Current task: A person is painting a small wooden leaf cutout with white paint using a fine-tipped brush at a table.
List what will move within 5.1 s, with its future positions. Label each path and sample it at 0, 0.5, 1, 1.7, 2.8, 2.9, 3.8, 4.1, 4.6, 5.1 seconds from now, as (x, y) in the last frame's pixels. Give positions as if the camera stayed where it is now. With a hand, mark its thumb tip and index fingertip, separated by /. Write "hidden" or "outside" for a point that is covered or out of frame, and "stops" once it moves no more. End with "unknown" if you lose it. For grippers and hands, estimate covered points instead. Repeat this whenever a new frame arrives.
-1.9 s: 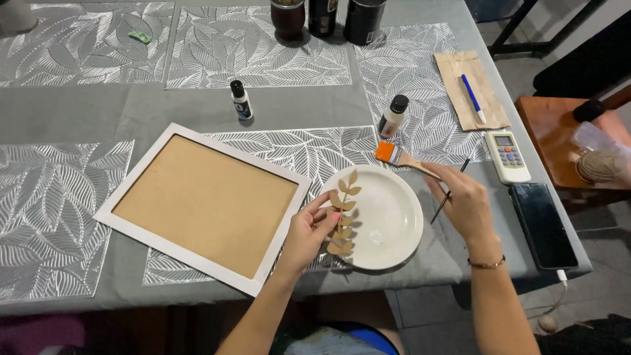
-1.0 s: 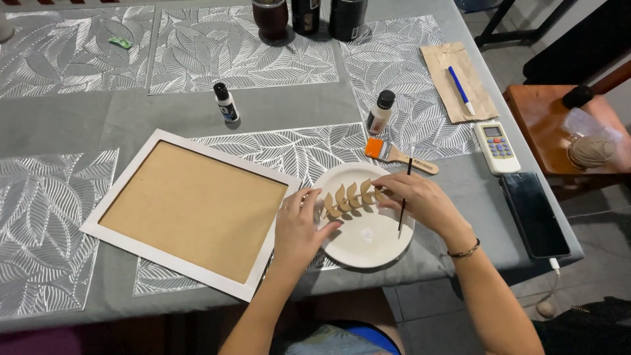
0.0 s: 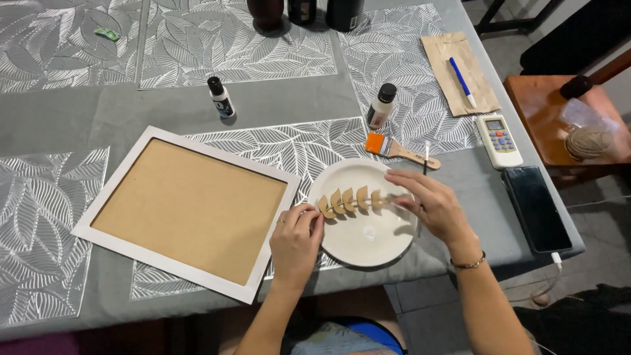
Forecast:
fine-tipped black paintbrush: (423, 185) (438, 223) (424, 237) (442, 201) (436, 192) (431, 190) (429, 186) (428, 185) (432, 186) (440, 188)
right hand: (392, 199)/(386, 177) (414, 223)/(425, 221) (403, 238)/(409, 233) (424, 203)/(437, 202) (419, 196)/(431, 193) (414, 194)/(424, 191) (410, 192)/(421, 188) (409, 190)/(420, 187) (414, 192)/(424, 187) (422, 193)/(434, 188)

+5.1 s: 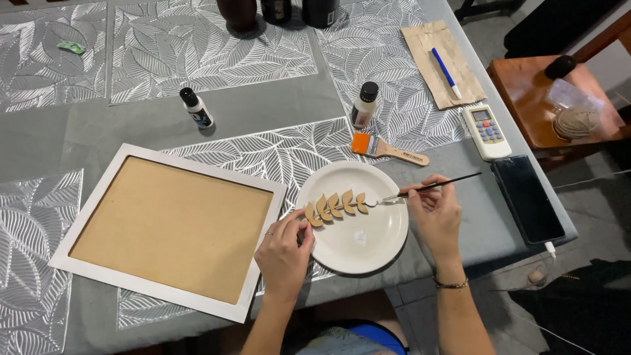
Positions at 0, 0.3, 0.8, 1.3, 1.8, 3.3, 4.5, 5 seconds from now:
fine-tipped black paintbrush: (430, 186) (425, 187) (432, 190) (421, 190) (425, 191) (409, 183) stops
right hand: (412, 193)/(423, 187) (407, 194)/(418, 189) (416, 195)/(426, 190) (403, 195)/(413, 190) (408, 197)/(418, 191) (388, 193)/(398, 184) (383, 194)/(392, 185) (387, 193)/(397, 183)

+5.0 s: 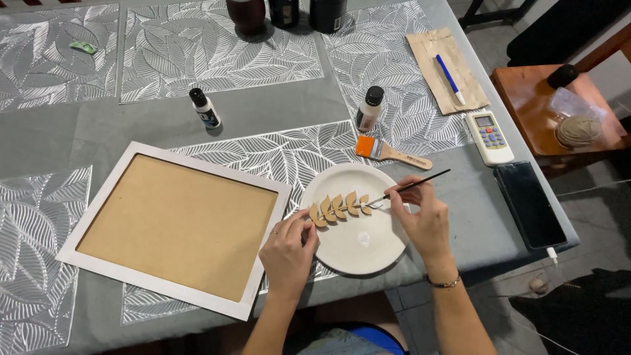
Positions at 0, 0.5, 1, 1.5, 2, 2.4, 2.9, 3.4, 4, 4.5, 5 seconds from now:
fine-tipped black paintbrush: (409, 186) (414, 183) (405, 173) (407, 171) (401, 171) (408, 169) (403, 170) (402, 171) (408, 168) (408, 168) (401, 168)
right hand: (391, 196)/(401, 185) (396, 191)/(406, 182) (390, 183)/(396, 167) (395, 180)/(400, 166) (387, 183)/(392, 167) (394, 177)/(401, 161) (390, 182)/(395, 164) (389, 183)/(394, 165) (395, 178)/(401, 159) (393, 179)/(400, 160) (387, 178)/(391, 159)

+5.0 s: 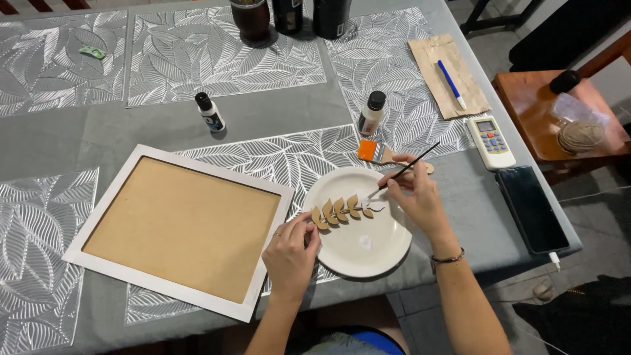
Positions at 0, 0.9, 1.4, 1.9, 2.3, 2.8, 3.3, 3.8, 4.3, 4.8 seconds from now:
fine-tipped black paintbrush: (402, 173) (411, 198) (409, 214) (408, 213) (405, 215) (416, 217) (417, 225) (411, 224) stops
right hand: (389, 182)/(393, 163) (391, 206)/(398, 195) (392, 219)/(400, 212) (391, 218)/(398, 213) (388, 220)/(395, 216) (390, 217)/(403, 209) (394, 223)/(401, 216) (392, 222)/(398, 217) (390, 220)/(394, 215) (387, 220)/(394, 214)

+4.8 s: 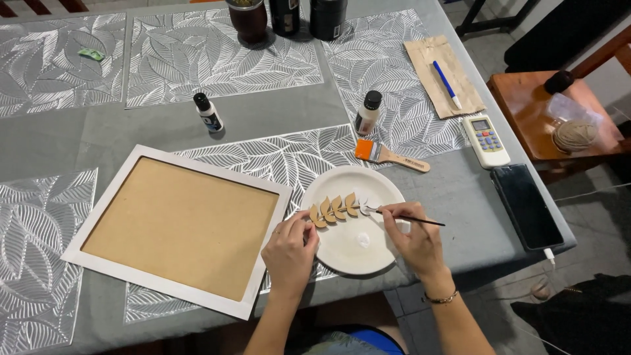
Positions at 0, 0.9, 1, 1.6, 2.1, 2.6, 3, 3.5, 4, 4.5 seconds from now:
fine-tipped black paintbrush: (406, 217) (416, 221) (411, 218) (410, 217) (415, 223) (410, 199) (422, 198) (419, 191) (421, 193) (427, 189)
right hand: (384, 216)/(391, 210) (394, 216)/(401, 214) (389, 214)/(395, 210) (388, 214)/(395, 210) (395, 218)/(400, 214) (387, 204)/(398, 197) (401, 201)/(412, 196) (400, 195)/(413, 183) (402, 198)/(415, 188) (407, 193)/(420, 182)

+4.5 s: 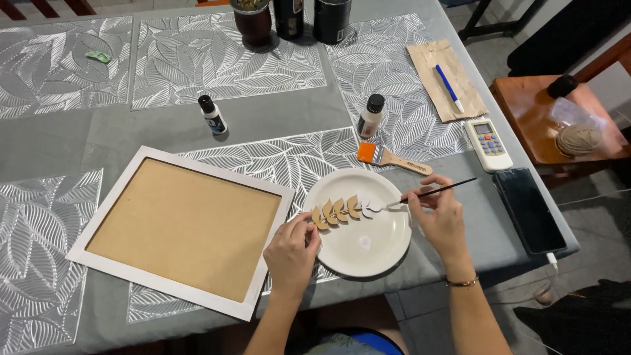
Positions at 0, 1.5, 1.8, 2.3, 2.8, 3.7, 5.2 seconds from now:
wooden leaf cutout: (346, 210) (345, 210) (345, 210) (345, 210) (346, 210) (358, 207) (358, 208)
fine-tipped black paintbrush: (429, 193) (403, 172) (399, 176) (405, 172) (417, 189) (418, 229) (402, 170)
left hand: (309, 228)/(309, 235) (310, 228)/(309, 235) (310, 227)/(309, 236) (310, 228)/(310, 235) (310, 228)/(310, 235) (325, 223)/(323, 219) (342, 222)/(331, 206)
right hand: (410, 197)/(422, 186) (392, 182)/(395, 162) (387, 185)/(389, 166) (391, 180)/(396, 164) (400, 197)/(409, 185) (397, 229)/(411, 228) (387, 181)/(389, 168)

